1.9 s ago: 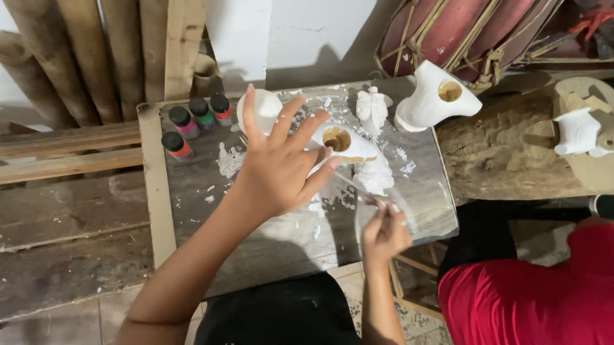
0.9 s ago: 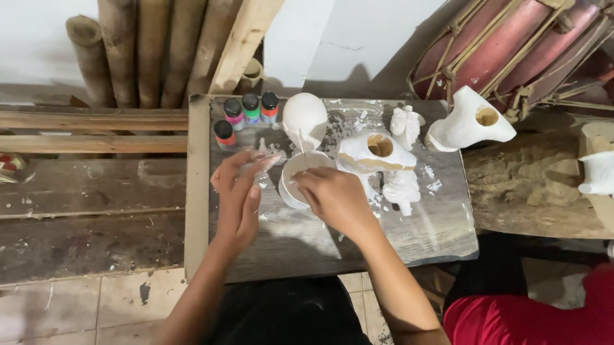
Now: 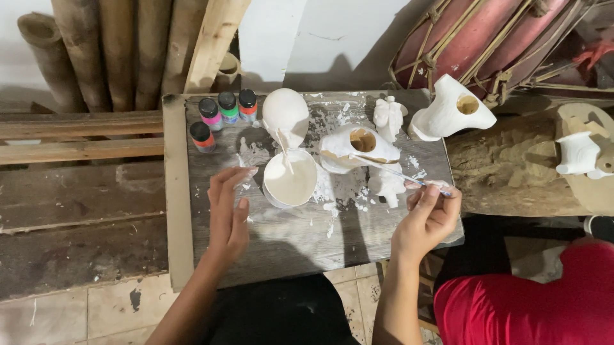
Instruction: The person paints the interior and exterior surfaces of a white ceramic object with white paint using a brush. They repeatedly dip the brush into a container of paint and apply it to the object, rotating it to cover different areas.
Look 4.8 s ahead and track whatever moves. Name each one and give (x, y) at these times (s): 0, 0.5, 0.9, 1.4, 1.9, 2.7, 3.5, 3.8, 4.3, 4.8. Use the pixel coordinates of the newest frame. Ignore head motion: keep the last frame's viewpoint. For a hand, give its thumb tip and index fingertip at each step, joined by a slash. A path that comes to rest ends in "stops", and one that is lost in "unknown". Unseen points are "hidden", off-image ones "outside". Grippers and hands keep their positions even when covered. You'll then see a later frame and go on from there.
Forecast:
thin paintbrush: (403, 176) (398, 178) (387, 177) (382, 180) (388, 175) (370, 182) (365, 172) (368, 182) (365, 170) (365, 173)
left hand: (242, 200)/(252, 176) (228, 199)/(238, 173) (232, 200)/(239, 174) (241, 201)/(251, 176) (244, 205)/(250, 182) (270, 215)/(267, 192) (290, 221)/(285, 204) (293, 222)/(284, 203) (292, 228)/(284, 213) (290, 227)/(283, 211)
right hand: (437, 188)/(436, 189) (435, 195)/(435, 197) (422, 191)/(420, 192) (415, 192)/(410, 195) (423, 194)/(417, 192) (401, 202)/(401, 196) (400, 185)/(389, 187) (401, 196)/(395, 189) (388, 184)/(382, 182) (393, 189)/(387, 188)

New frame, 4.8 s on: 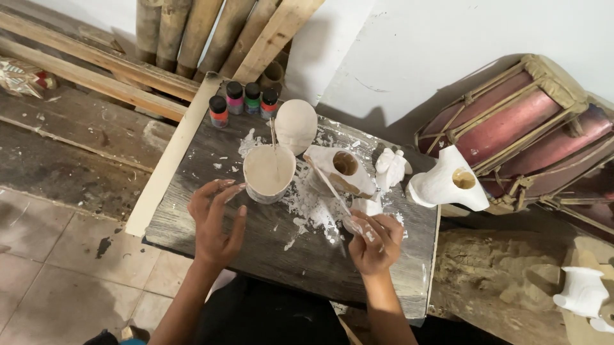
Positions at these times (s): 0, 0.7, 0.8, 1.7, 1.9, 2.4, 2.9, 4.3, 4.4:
thin paintbrush: (339, 197) (336, 203) (332, 211) hidden hidden (285, 185) (348, 200) (338, 195) (335, 191)
left hand: (243, 207)/(242, 188) (252, 198)/(246, 175) (264, 203)/(241, 164) (260, 193)/(231, 138) (260, 197)/(250, 157) (266, 212)/(253, 151) (268, 208)/(234, 135) (253, 196)/(211, 132) (254, 196)/(212, 131)
right hand: (358, 223)/(354, 220) (356, 228)/(348, 226) (349, 239)/(352, 231) (262, 175)/(257, 173) (265, 174)/(258, 168) (321, 204)/(312, 198) (384, 228)/(379, 224) (360, 226)/(355, 226) (359, 220)/(354, 219)

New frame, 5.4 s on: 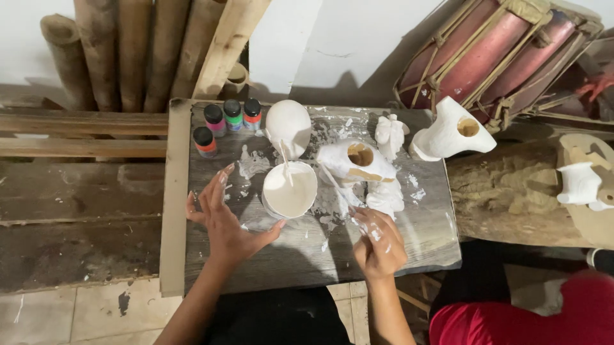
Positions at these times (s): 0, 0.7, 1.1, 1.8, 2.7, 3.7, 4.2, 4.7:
thin paintbrush: (345, 197) (354, 204) (358, 203) (358, 204) (349, 202) (344, 211) (354, 223) (295, 194)
left hand: (285, 220)/(224, 175) (287, 220)/(230, 175) (286, 221)/(233, 177) (291, 229)/(243, 179) (288, 233)/(237, 183) (286, 227)/(243, 177) (290, 226)/(245, 172) (290, 222)/(253, 177)
right hand: (366, 226)/(355, 223) (374, 227)/(366, 228) (379, 229)/(368, 228) (377, 229)/(369, 227) (365, 230)/(361, 228) (353, 226)/(344, 226) (375, 243)/(367, 238) (296, 194)/(294, 190)

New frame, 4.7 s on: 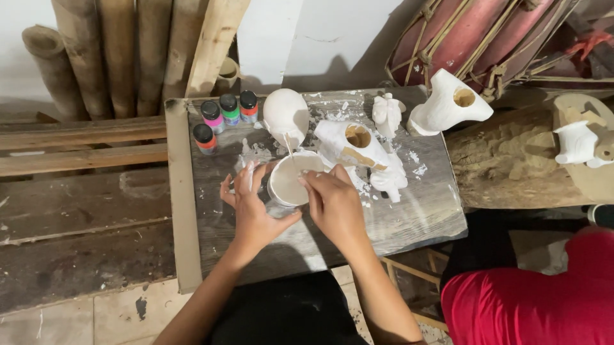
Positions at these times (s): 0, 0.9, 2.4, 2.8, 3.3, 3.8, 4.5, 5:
thin paintbrush: (301, 180) (396, 184) (383, 181) (371, 191) (364, 192) (361, 194) (378, 199) (303, 191)
left hand: (298, 210)/(258, 168) (297, 218)/(247, 167) (294, 217)/(244, 168) (291, 216)/(241, 169) (292, 218)/(241, 172) (290, 222)/(239, 175) (296, 224)/(249, 173) (302, 212)/(256, 163)
right hand: (302, 181)/(300, 177) (431, 204)/(425, 199) (412, 206)/(402, 202) (394, 210)/(386, 210) (380, 206)/(373, 207) (379, 206)/(369, 208) (394, 214)/(386, 215) (301, 192)/(300, 193)

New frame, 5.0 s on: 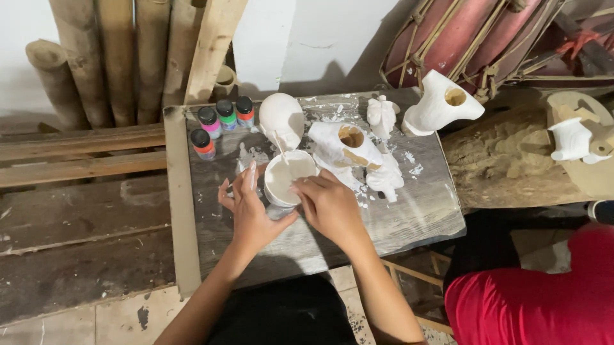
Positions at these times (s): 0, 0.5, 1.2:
thin paintbrush: (297, 190) (328, 185) (389, 178)
left hand: (298, 211)/(251, 163) (299, 217)/(250, 167) (307, 210)/(256, 175)
right hand: (296, 191)/(294, 192) (362, 189)/(352, 186) (428, 193)/(417, 189)

